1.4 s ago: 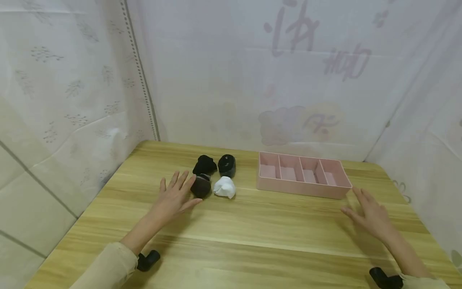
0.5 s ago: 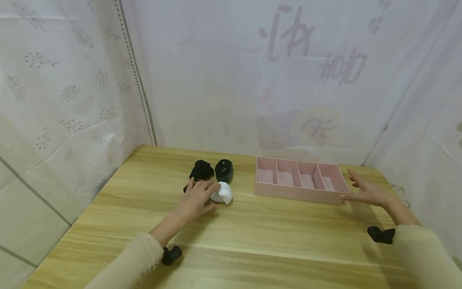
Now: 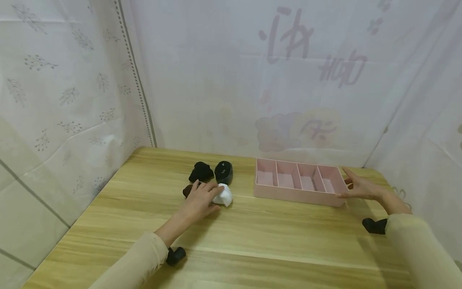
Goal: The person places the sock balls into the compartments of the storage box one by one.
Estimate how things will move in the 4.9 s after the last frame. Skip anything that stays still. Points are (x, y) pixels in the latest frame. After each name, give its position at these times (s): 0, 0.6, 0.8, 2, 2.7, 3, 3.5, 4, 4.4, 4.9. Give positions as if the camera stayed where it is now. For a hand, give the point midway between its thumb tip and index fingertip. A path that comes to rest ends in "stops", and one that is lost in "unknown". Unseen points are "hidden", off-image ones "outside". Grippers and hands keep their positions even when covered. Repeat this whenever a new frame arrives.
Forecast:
white sock ball: (224, 196) (224, 196) (224, 196) (232, 194) (261, 169) (267, 172) (270, 181) stops
left hand: (216, 199) (216, 199) (215, 199) (220, 194) (249, 169) (259, 171) (261, 181) (260, 182) (263, 180) (259, 178)

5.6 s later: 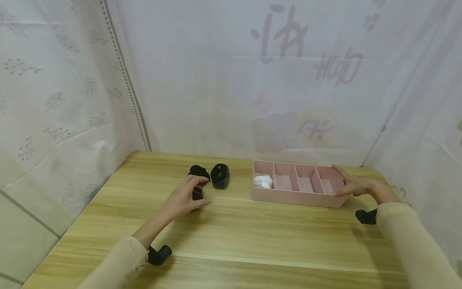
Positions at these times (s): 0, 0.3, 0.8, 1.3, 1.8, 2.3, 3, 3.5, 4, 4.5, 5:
brown sock ball: (196, 193) (192, 196) (194, 198) (200, 193) (233, 176) (261, 169) (286, 174) (289, 178) (289, 179) stops
left hand: (203, 192) (191, 196) (192, 199) (197, 192) (230, 176) (258, 169) (285, 175) (287, 180) (285, 180) (284, 183) (282, 183)

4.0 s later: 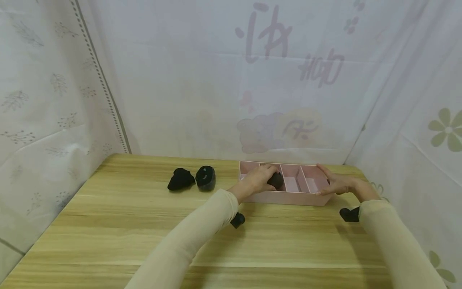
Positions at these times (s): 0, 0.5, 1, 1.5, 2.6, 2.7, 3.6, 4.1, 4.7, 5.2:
black and gray patterned sock ball: (206, 178) (206, 178) (206, 178) (206, 178) (206, 178) (206, 178) (209, 177) (213, 176) (239, 164) (273, 167)
left hand: (272, 181) (270, 184) (269, 184) (270, 182) (214, 171) (212, 170) (206, 177) (209, 177) (234, 164) (270, 166)

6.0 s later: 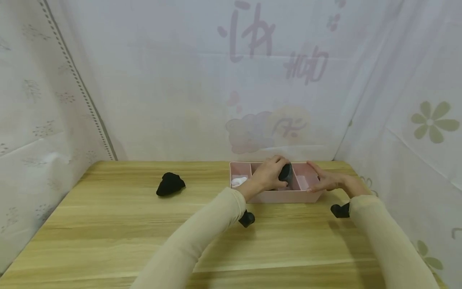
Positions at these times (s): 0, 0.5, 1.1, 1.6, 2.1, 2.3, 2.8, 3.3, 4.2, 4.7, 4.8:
black and gray patterned sock ball: (285, 173) (286, 184) (287, 184) (284, 182) stops
plain black sock ball: (170, 185) (170, 185) (170, 185) (170, 185) (170, 185) (170, 185) (170, 185) (173, 184) (174, 183) (186, 176) (191, 174)
left hand: (284, 173) (282, 183) (283, 186) (279, 182) (236, 176) (220, 174) (184, 177) (171, 184) (168, 183) (182, 177) (186, 174)

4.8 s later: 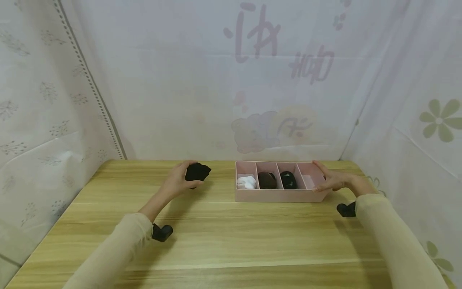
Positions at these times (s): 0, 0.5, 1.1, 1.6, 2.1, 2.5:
plain black sock ball: (197, 172) (222, 162) (262, 158) (290, 161) (306, 165) (314, 167)
left hand: (193, 173) (218, 161) (257, 156) (286, 160) (302, 165) (309, 167)

